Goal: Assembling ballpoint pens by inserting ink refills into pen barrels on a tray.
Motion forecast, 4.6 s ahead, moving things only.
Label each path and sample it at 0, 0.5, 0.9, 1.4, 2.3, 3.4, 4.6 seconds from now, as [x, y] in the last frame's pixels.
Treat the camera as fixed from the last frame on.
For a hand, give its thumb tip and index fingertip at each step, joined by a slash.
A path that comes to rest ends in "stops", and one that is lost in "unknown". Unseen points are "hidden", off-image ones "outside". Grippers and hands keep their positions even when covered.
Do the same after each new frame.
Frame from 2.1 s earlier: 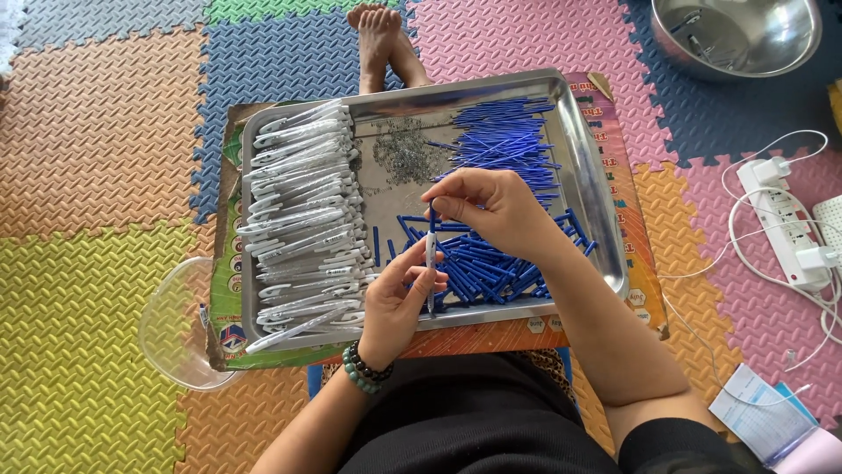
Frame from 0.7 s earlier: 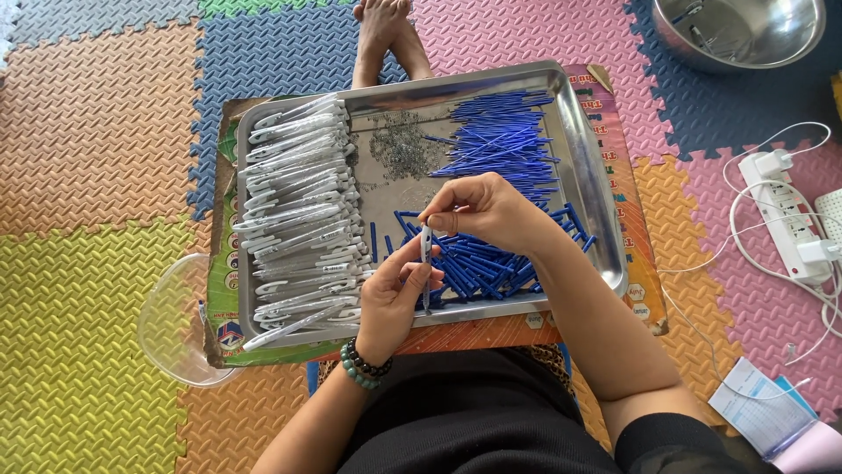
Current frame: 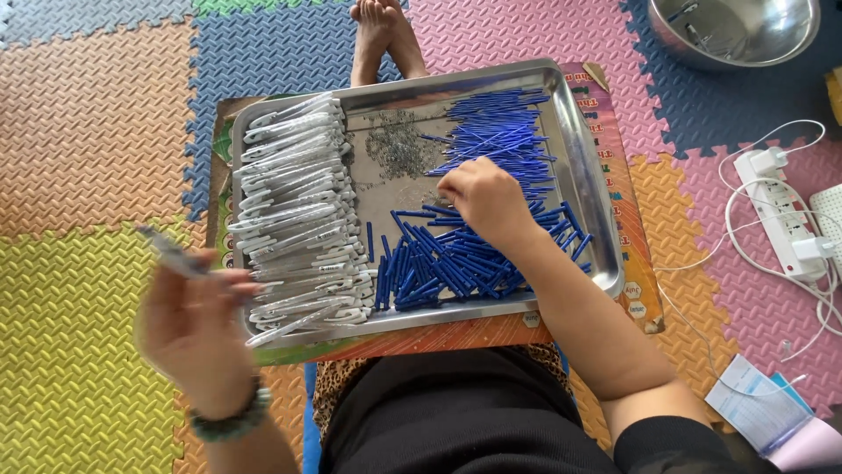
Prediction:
white pen barrel: [178, 257] [160, 322] hidden hidden hidden hidden hidden
white pen barrel: [293, 325] [293, 325] [293, 325] [301, 297] [417, 270] [423, 265] [420, 261]
short dark blue pen tube: [145, 232] [127, 306] hidden hidden hidden hidden hidden
left hand: [214, 274]/[196, 257] [162, 324]/[126, 316] [275, 326]/[270, 306] [277, 310]/[279, 298] [425, 268]/[415, 247] [422, 268]/[424, 234] [420, 266]/[413, 227]
right hand: [446, 192]/[444, 188] [445, 192]/[447, 200] [440, 193]/[443, 193] [432, 197]/[433, 188] [427, 237]/[425, 222] [491, 187]/[483, 183] [519, 177]/[522, 176]

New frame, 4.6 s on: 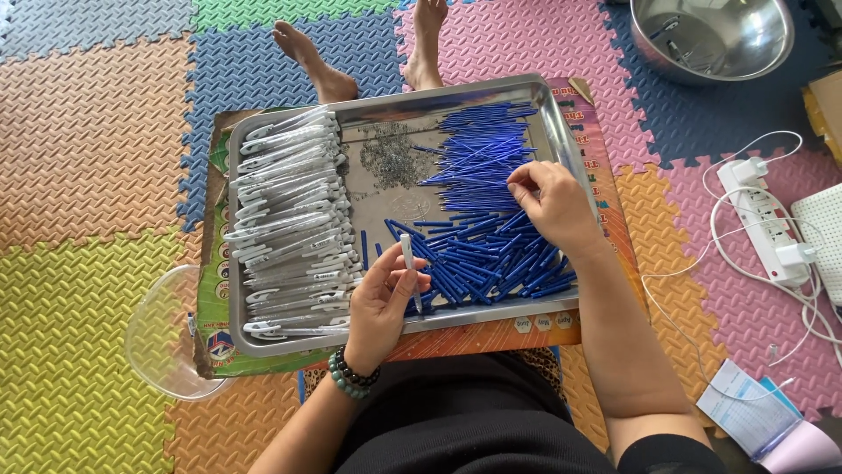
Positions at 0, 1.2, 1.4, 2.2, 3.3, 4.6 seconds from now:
thin blue ink refill: hidden [507, 181] [507, 185] [482, 199] hidden hidden
short dark blue pen tube: hidden hidden hidden hidden [449, 208] [429, 237]
left hand: [411, 275]/[405, 237] [416, 276]/[412, 243] [416, 277]/[413, 244] [415, 278]/[414, 244] [419, 287]/[416, 252] [420, 285]/[420, 248]
right hand: [508, 188]/[510, 187] [540, 154]/[539, 152] [543, 155]/[541, 152] [509, 157]/[529, 136] [448, 219]/[441, 201] [432, 225]/[426, 214]

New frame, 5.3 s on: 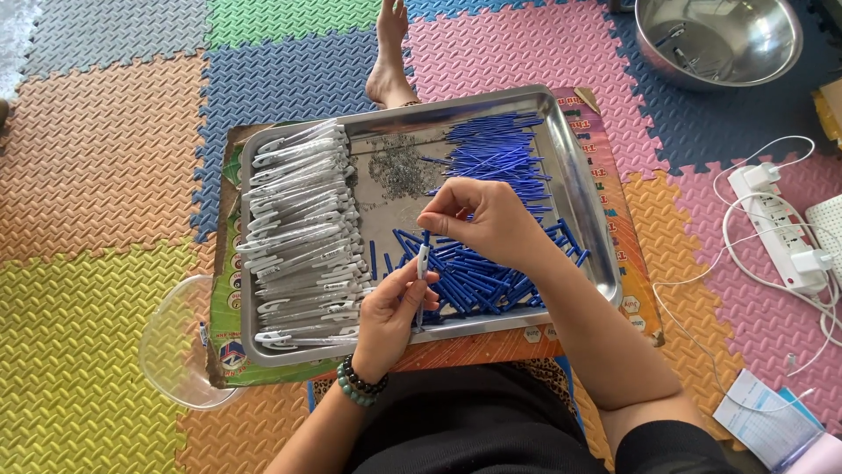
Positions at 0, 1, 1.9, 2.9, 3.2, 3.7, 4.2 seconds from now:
white pen barrel: [421, 282] [425, 268] [375, 267] hidden hidden hidden hidden
white pen barrel: hidden hidden hidden hidden hidden [318, 254] [401, 269]
left hand: [418, 285]/[420, 252] [418, 283]/[422, 255] [380, 296]/[383, 273] [298, 299]/[302, 287] [324, 288]/[326, 277] [324, 261]/[324, 252] [396, 266]/[390, 242]
right hand: [425, 220]/[423, 217] [436, 211]/[432, 216] [443, 207]/[437, 192] [424, 224]/[439, 216] [426, 216]/[433, 213] [518, 432]/[505, 450] unknown

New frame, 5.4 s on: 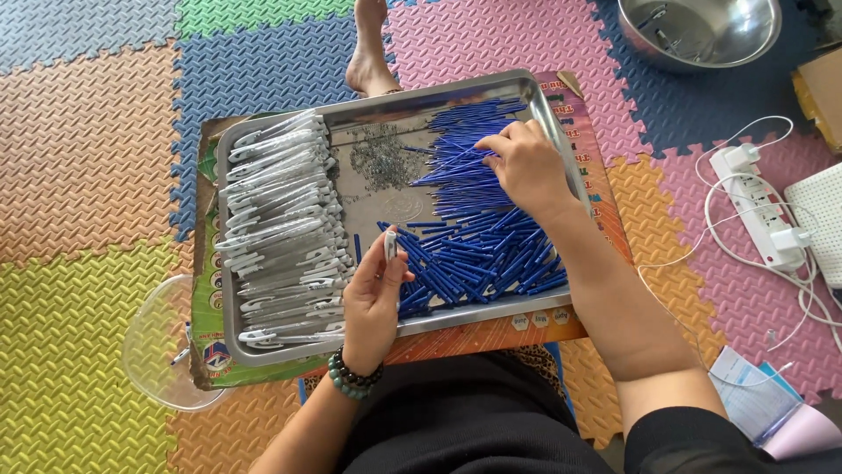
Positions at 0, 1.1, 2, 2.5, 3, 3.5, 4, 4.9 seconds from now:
white pen barrel: [391, 261] [415, 275] [404, 272] [418, 276] [421, 276] [417, 274] [417, 276] [136, 300]
thin blue ink refill: [457, 159] [431, 213] hidden hidden hidden hidden hidden hidden
short dark blue pen tube: hidden hidden [418, 210] [422, 224] [418, 224] [413, 225] [412, 232] [120, 276]
left hand: [397, 263]/[391, 230] [416, 283]/[409, 242] [400, 274]/[389, 233] [414, 281]/[405, 237] [417, 282]/[409, 236] [414, 281]/[406, 237] [414, 282]/[405, 237] [148, 316]/[128, 293]
right hand: [487, 159]/[483, 151] [446, 165]/[446, 158] [426, 211]/[429, 207] [431, 208]/[426, 208] [412, 210]/[410, 202] [412, 214]/[408, 215] [412, 227]/[411, 228] [415, 226]/[422, 223]

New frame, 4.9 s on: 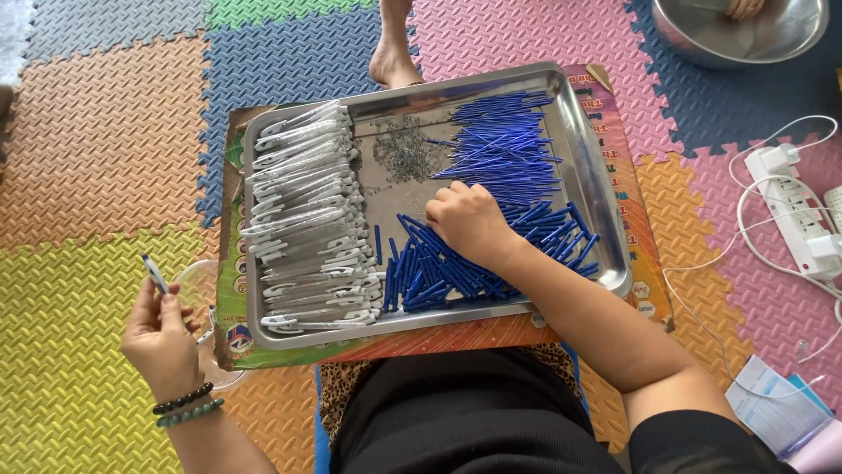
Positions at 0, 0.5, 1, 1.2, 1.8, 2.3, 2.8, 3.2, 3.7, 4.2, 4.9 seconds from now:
white pen barrel: hidden hidden [312, 264] [376, 260] [418, 267] [418, 263] [418, 265] [424, 262] stops
thin blue ink refill: hidden hidden hidden hidden hidden hidden [484, 188] [473, 211] [465, 207] [469, 205] [456, 220]
left hand: [170, 296]/[152, 274] [266, 272]/[266, 260] [327, 265]/[321, 259] [384, 256]/[371, 238] [424, 266]/[417, 244] [422, 269]/[417, 236] [422, 272]/[417, 236] [426, 275]/[423, 239] [429, 276]/[429, 239] stops
right hand: [432, 217]/[439, 215] [434, 208]/[439, 204] [428, 198]/[417, 186] [417, 221]/[415, 205] [429, 243]/[422, 236] [538, 166]/[539, 163] [529, 166]/[524, 165] [516, 179]/[508, 180] [504, 172]/[495, 176] [506, 165]/[494, 169] [470, 187]/[465, 199]

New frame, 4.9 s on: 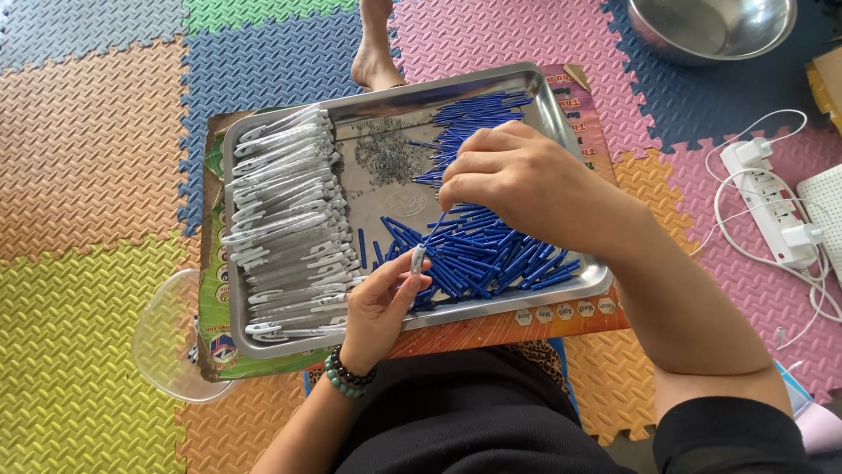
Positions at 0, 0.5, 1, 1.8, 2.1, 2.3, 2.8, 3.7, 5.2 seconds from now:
white pen barrel: [416, 267] [419, 265] [397, 270] [282, 284] [296, 280] [319, 279] [379, 253] [407, 256] [410, 258]
short dark blue pen tube: hidden hidden hidden hidden hidden hidden hidden [467, 186] [409, 207]
pile of dark blue pen tubes: [479, 255] [479, 255] [479, 255] [421, 220] [424, 215] [422, 208] [441, 211] [419, 212] [419, 212]
left hand: [416, 281]/[416, 246] [421, 282]/[419, 248] [397, 282]/[393, 247] [286, 297]/[274, 266] [302, 292]/[294, 263] [322, 292]/[311, 258] [379, 261]/[369, 228] [408, 269]/[405, 238] [409, 272]/[409, 241]
right hand: [451, 191]/[447, 202] [460, 173]/[437, 176] [496, 283]/[469, 203] [407, 267]/[382, 261] [383, 285]/[375, 281] [393, 244]/[377, 229] [458, 260]/[460, 244] [461, 199]/[454, 184] [410, 190]/[404, 177]

